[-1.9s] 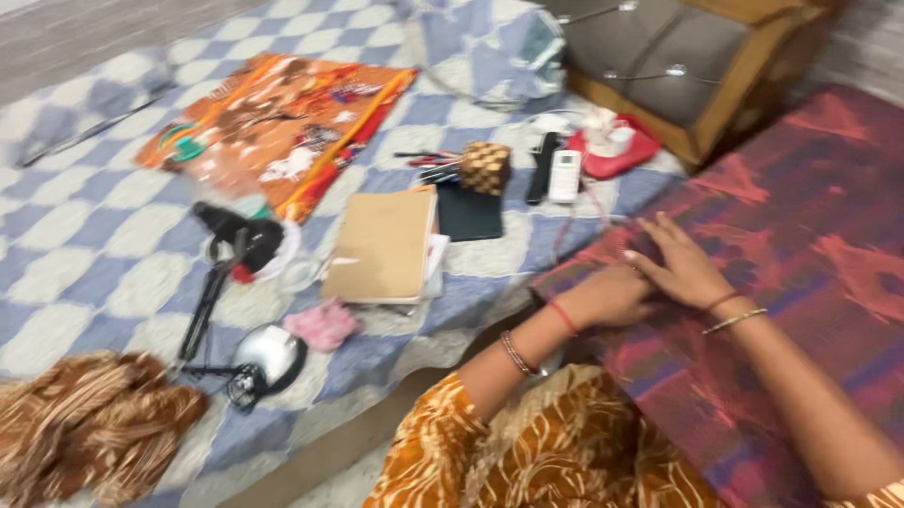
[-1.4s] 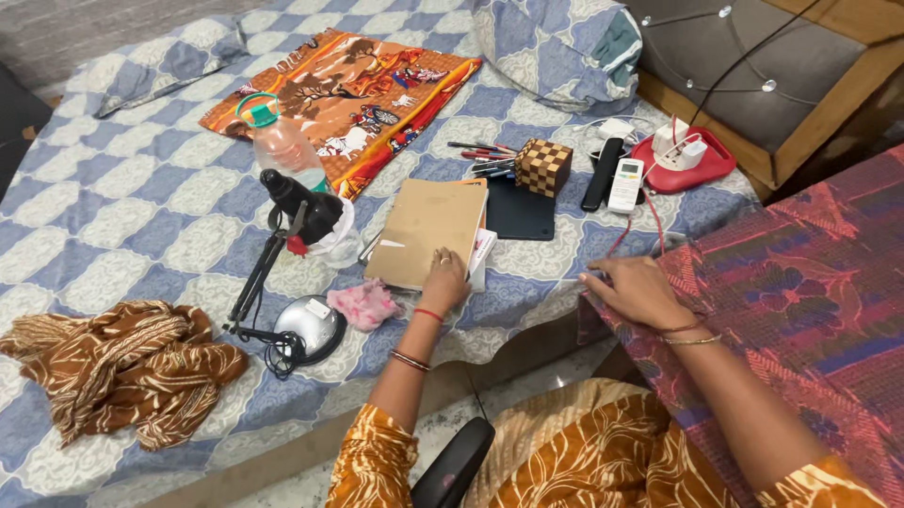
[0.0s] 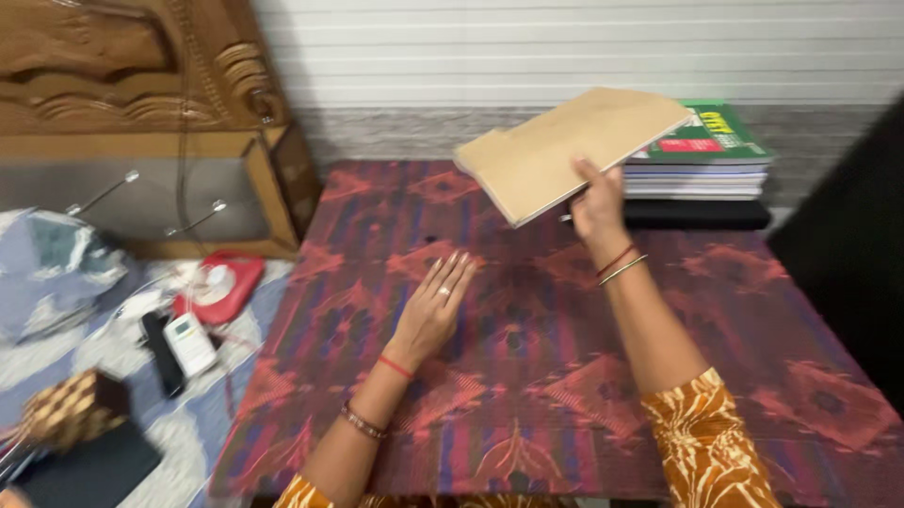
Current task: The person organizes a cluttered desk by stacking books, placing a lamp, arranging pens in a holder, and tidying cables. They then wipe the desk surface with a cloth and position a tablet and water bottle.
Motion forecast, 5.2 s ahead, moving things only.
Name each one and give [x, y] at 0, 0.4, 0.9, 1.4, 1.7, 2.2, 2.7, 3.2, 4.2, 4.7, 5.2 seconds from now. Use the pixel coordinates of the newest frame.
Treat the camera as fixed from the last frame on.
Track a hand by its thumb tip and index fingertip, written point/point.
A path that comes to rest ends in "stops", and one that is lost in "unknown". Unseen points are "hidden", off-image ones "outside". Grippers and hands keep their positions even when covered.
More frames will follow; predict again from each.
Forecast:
brown paper-covered notebook: [568, 150] [683, 119] [678, 105] [648, 83] stops
dark green CTET book: outside outside outside outside outside outside outside outside [681, 127] [695, 128] [697, 116]
left hand: [452, 297]/[468, 263] [456, 304]/[457, 274] [460, 314]/[459, 289] [454, 309]/[448, 287] [354, 326]/[338, 305] outside outside outside [425, 303]/[419, 289] [428, 308]/[422, 300] [429, 311]/[424, 297]
right hand: [578, 161]/[590, 139] [683, 145]/[685, 135] [683, 152]/[681, 165] [600, 169]/[593, 186] [395, 259]/[399, 270] [194, 462]/[208, 454] [183, 471]/[196, 458] [171, 411]/[184, 433] [699, 137]/[700, 121] [692, 149]/[701, 152] [692, 140]/[745, 147]

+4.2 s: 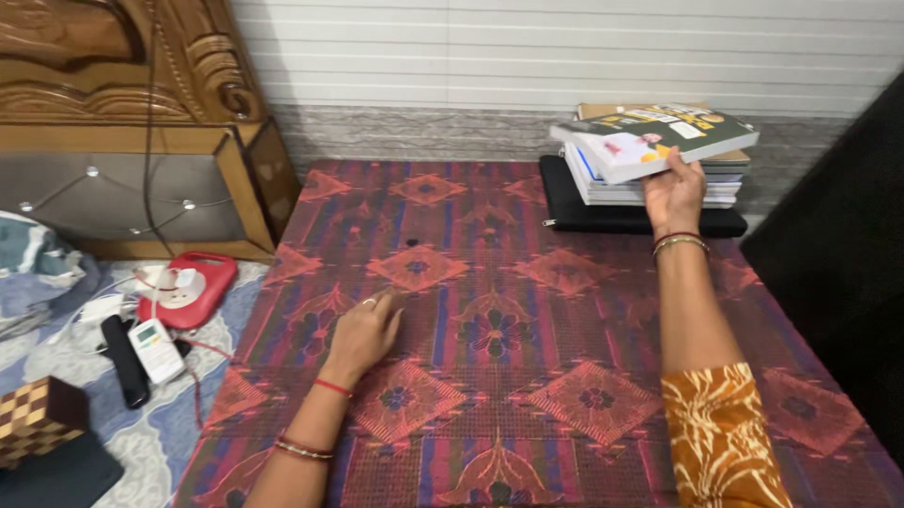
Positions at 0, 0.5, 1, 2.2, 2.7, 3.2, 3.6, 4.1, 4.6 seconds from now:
dark green CTET book: [657, 138] [672, 139] [675, 127] hidden hidden hidden [630, 98] stops
orange and light blue notebook: outside outside outside outside outside outside [331, 217] [676, 120] [680, 103]
left hand: [398, 311]/[392, 296] [401, 315]/[395, 307] [402, 318]/[398, 303] [216, 417]/[197, 421] outside outside [355, 299]/[350, 269] [451, 294]/[445, 263] [449, 304]/[443, 276]
right hand: [675, 149]/[676, 132] [669, 158]/[678, 161] [670, 148]/[721, 157] [220, 417]/[201, 369] [153, 507]/[145, 479] [114, 439]/[114, 430] [365, 247]/[365, 227] [667, 151]/[671, 139] [679, 132]/[674, 139]

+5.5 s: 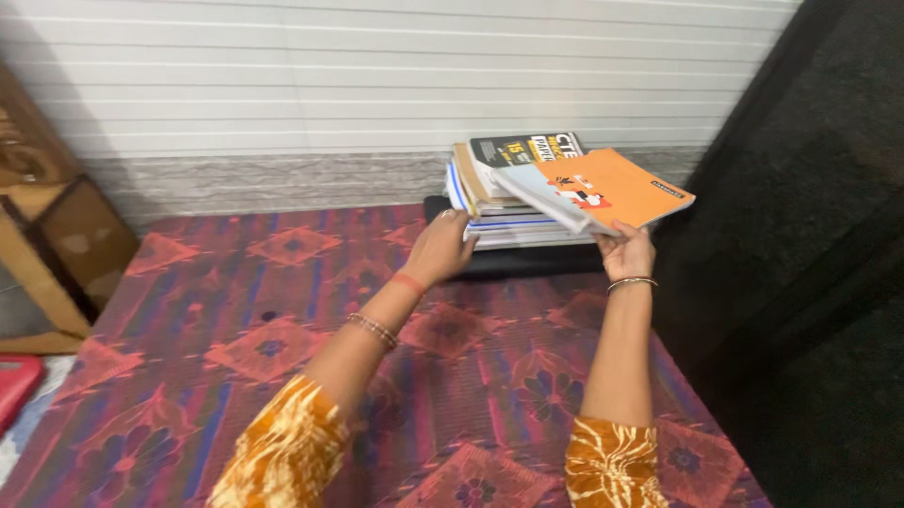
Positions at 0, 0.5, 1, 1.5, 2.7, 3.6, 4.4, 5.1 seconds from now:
dark green CTET book: [525, 152] [518, 158] [533, 163] [542, 130] [560, 128] [533, 190] stops
orange and light blue notebook: [596, 190] [656, 168] [678, 169] [711, 153] [577, 155] [527, 216] stops
left hand: [474, 238]/[469, 219] [516, 201]/[503, 186] [519, 187]/[517, 188] [497, 140]/[497, 134] [510, 141]/[514, 128] [437, 250]/[423, 232] outside outside
right hand: [618, 221]/[627, 207] [661, 212]/[675, 191] [682, 209]/[693, 191] [707, 204]/[725, 182] [548, 206]/[599, 202] [532, 213]/[573, 200] outside outside

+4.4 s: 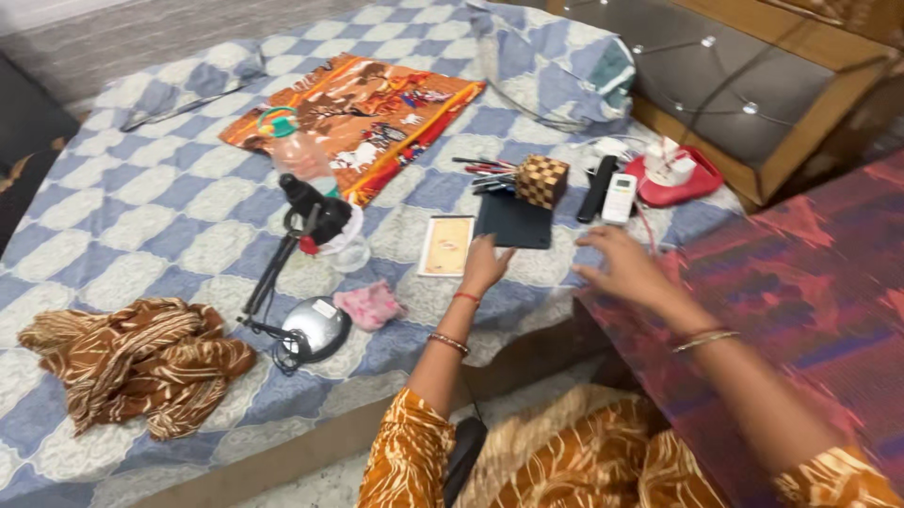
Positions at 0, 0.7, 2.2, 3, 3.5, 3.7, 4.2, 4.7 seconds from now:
left hand: [516, 248]/[493, 234] [464, 247]/[425, 238] outside outside [895, 394]/[903, 385] outside [811, 289]/[811, 276] [338, 265]/[301, 288]
right hand: [578, 270]/[580, 242] [540, 278]/[544, 263] unknown

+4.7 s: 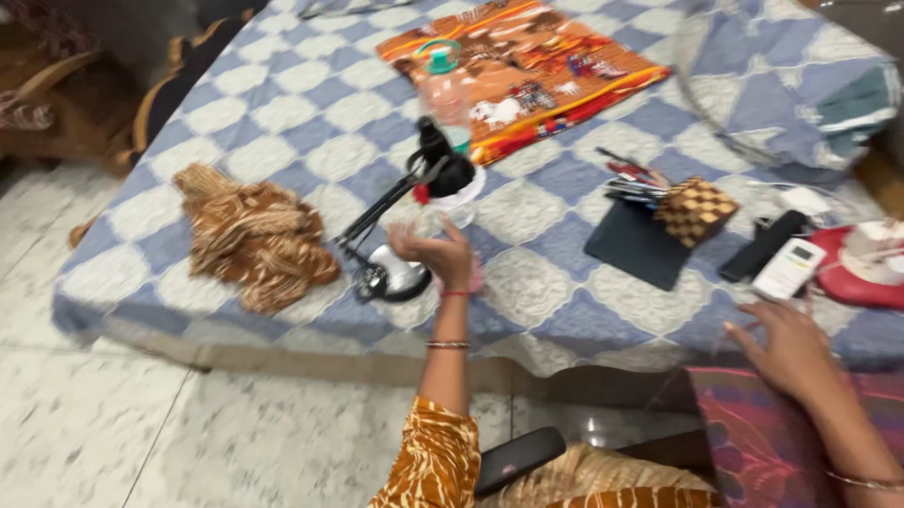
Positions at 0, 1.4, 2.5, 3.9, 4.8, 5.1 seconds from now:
left hand: [439, 216]/[399, 226] outside unknown

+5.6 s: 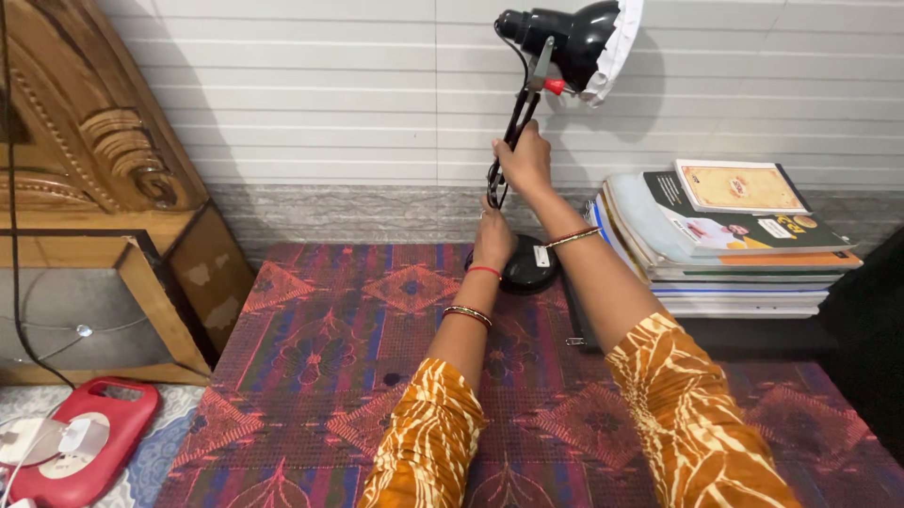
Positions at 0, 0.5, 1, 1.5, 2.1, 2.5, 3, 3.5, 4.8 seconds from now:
black desk lamp: [520, 127] [517, 131] [511, 134] [514, 138] [524, 150] stops
white remote control: hidden hidden hidden outside outside outside outside outside [584, 257]
black remote control: hidden hidden hidden hidden outside outside outside outside [527, 301]
left hand: [501, 225]/[483, 196] [503, 223]/[485, 199] [509, 286]/[484, 234] [517, 293]/[473, 228] outside/[322, 462] outside outside outside [544, 345]/[529, 327]
right hand: [496, 139]/[518, 136] [491, 159]/[516, 160] [509, 277]/[517, 248] [512, 278]/[534, 248] [367, 472]/[374, 412] outside outside outside [575, 282]/[566, 256]

